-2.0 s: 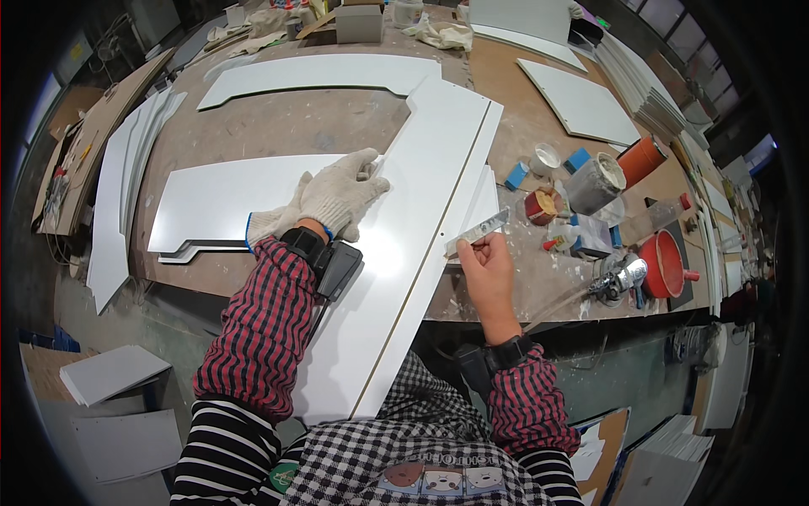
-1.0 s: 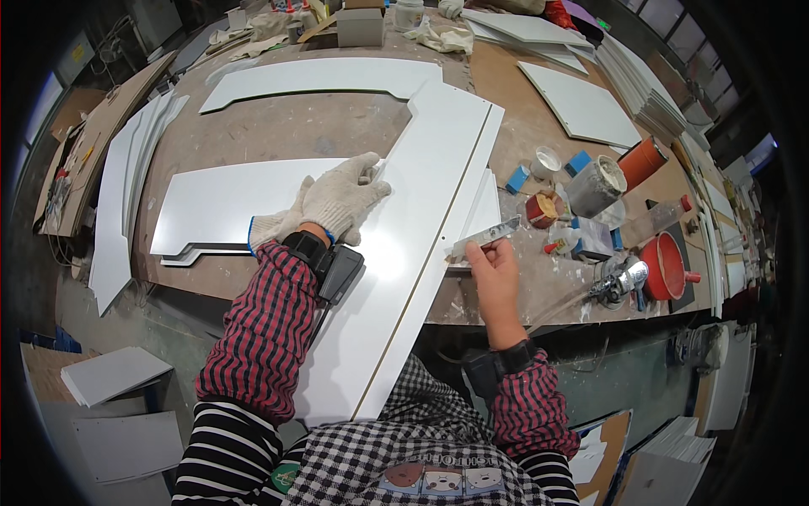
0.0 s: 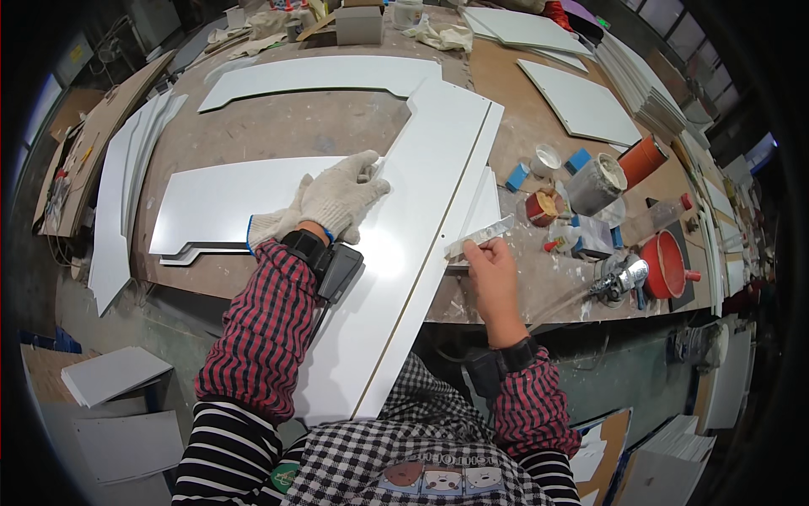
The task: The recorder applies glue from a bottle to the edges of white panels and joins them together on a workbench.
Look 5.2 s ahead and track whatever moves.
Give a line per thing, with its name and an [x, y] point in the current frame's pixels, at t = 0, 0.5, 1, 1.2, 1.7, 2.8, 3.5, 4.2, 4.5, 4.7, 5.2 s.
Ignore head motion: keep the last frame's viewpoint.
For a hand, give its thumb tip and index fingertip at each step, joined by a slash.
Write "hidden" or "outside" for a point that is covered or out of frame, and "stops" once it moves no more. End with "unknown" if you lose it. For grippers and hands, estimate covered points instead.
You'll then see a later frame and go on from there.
metal scraper blade: [482, 235] [480, 234] [481, 233] [484, 236] [487, 253] [493, 247] [481, 234] [481, 236] [484, 234] [478, 233] [532, 255]
right hand: [466, 243]/[474, 250] [462, 243]/[469, 248] [466, 239]/[473, 245] [470, 242]/[475, 246] [469, 260]/[475, 253] [474, 253]/[480, 242] [463, 242]/[469, 242] [464, 243]/[469, 243] [465, 242]/[473, 247] [459, 242]/[467, 245] [518, 262]/[517, 271]

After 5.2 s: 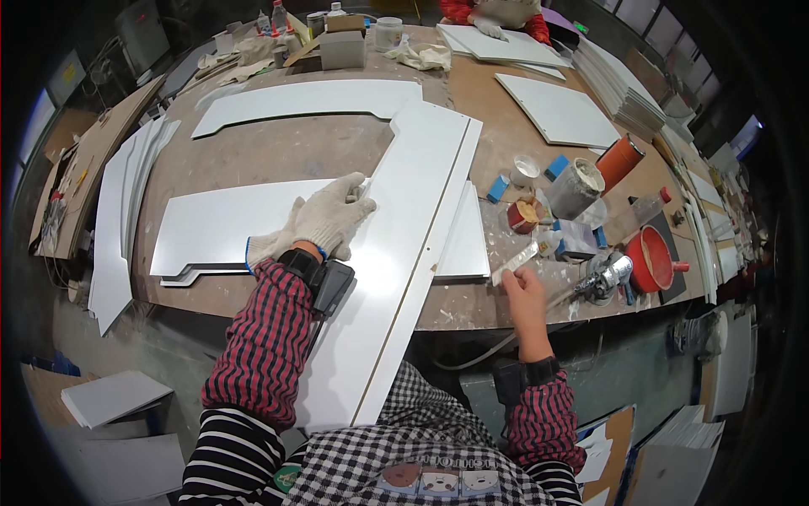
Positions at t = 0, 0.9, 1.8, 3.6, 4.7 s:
white panel with groove: [388, 257] [386, 252] [378, 261] [324, 121] [332, 105]
metal scraper blade: [516, 262] [506, 275] stops
loose white glove used as a rag: [271, 243] [337, 244] [310, 389] [355, 193] [364, 414]
left hand: [371, 206]/[352, 181] [359, 194]/[349, 182] [341, 332]/[345, 339] [344, 141]/[340, 138] [372, 363]/[387, 358]
right hand: [504, 270]/[504, 278] [374, 355]/[364, 341] [372, 335]/[373, 311] [437, 324]/[427, 317] [492, 260]/[492, 259]

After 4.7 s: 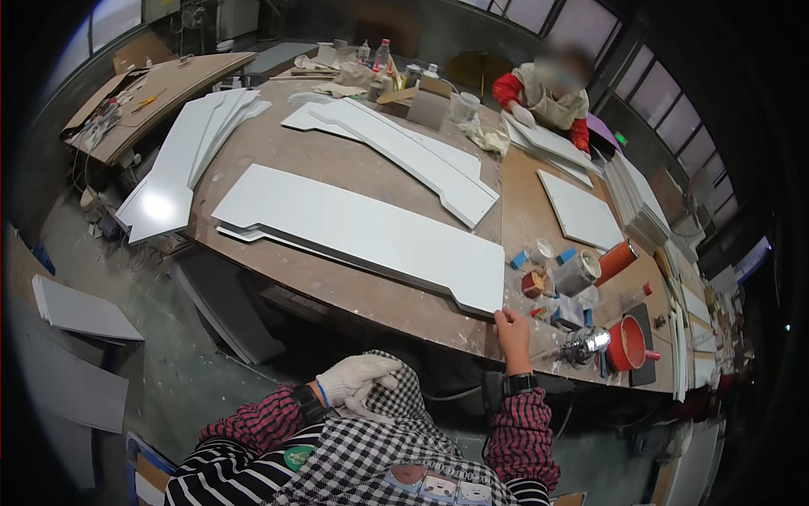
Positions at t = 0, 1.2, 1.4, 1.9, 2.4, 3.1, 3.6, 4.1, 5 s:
plain white notched panel: [364, 234] [384, 275] [380, 273] [382, 277] [372, 293] [364, 269] [476, 140] [505, 303] [447, 288]
loose white glove used as a rag: [364, 407] [364, 379] [373, 381] [372, 382] [346, 375] [333, 338] [325, 293] [358, 306] [376, 363]
left hand: [388, 362]/[398, 364] [373, 324]/[379, 330] [388, 326]/[391, 330] [388, 328]/[391, 330] [360, 315]/[367, 319] [328, 252]/[353, 259] [401, 228]/[406, 215] [425, 305]/[412, 286] [371, 278]/[381, 294]
right hand: [497, 312]/[496, 312] [459, 415]/[453, 411] [455, 418]/[449, 413] [457, 420]/[458, 431] [466, 386]/[462, 378] [465, 400]/[470, 380] [550, 357]/[571, 287] [589, 348]/[574, 317] [513, 341]/[505, 325]

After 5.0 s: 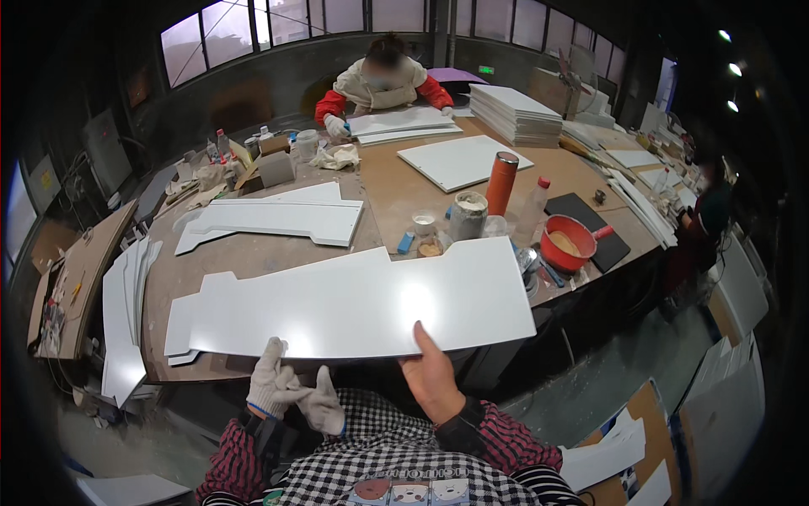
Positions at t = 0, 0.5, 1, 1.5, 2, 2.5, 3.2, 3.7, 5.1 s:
plain white notched panel: [360, 307] [314, 343] [298, 357] [295, 358] [278, 357] [279, 350] [299, 335] [304, 330] [309, 333]
small glue bottle: [450, 270] [450, 270] [450, 270] [450, 270] [450, 270] [450, 270] [450, 270] [450, 270] [461, 290]
loose white glove used as a rag: [322, 405] [295, 412] [325, 444] [293, 443] hidden hidden [259, 360] [251, 322] [249, 324]
left hand: [275, 341]/[291, 348] [269, 344]/[285, 348] [306, 392]/[318, 392] [275, 380]/[300, 378] [238, 367]/[262, 357] [242, 364]/[270, 359] [264, 317]/[265, 322] [301, 294]/[298, 298] [299, 290]/[296, 296]
right hand: [419, 323]/[409, 312] [380, 389]/[369, 393] [416, 366]/[387, 376] [398, 365]/[391, 343] [379, 346]/[360, 339] [390, 337]/[361, 331] [402, 354]/[394, 351] [426, 333]/[421, 327] [456, 294]/[465, 291]

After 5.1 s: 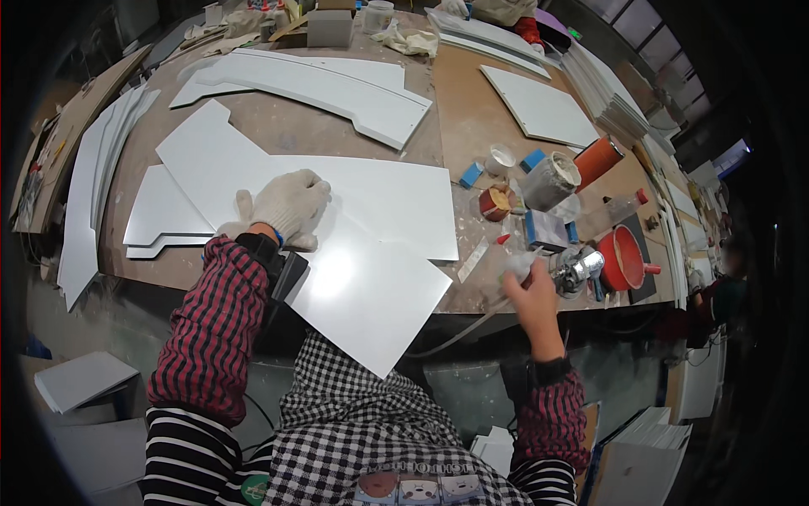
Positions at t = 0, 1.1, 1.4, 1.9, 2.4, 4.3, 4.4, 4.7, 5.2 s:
plain white notched panel: [316, 247] [317, 251] [318, 253] [310, 243] [295, 223] [303, 243] stops
small glue bottle: [520, 266] [481, 310] [482, 311] [475, 299] [459, 283] [461, 293] [461, 292] [462, 289] [464, 285]
loose white glove used as a rag: [240, 218] [238, 217] [239, 219] [239, 215] [302, 238] [288, 234] stops
left hand: [321, 189]/[313, 192] [321, 188]/[311, 191] [323, 188]/[312, 191] [324, 193]/[314, 192] [401, 257]/[394, 240] [385, 239]/[362, 247] stops
right hand: [511, 265]/[518, 264] [477, 318]/[484, 313] [478, 319]/[485, 314] [465, 306]/[465, 299] [448, 295]/[456, 291] [451, 303]/[459, 297] [451, 302]/[459, 297] [450, 298]/[460, 291] [450, 296]/[460, 290]

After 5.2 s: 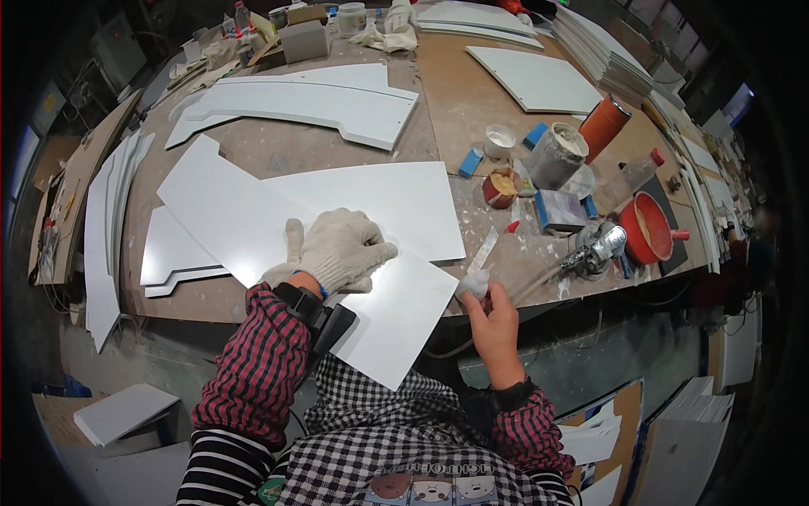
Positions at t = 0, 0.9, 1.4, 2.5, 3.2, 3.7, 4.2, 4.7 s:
plain white notched panel: [306, 261] [303, 259] [298, 243] [299, 252] [299, 255] [298, 252] [287, 250] [290, 246]
small glue bottle: [475, 283] [473, 287] [468, 287] [473, 283] [470, 286] [469, 285] [464, 284] [458, 286]

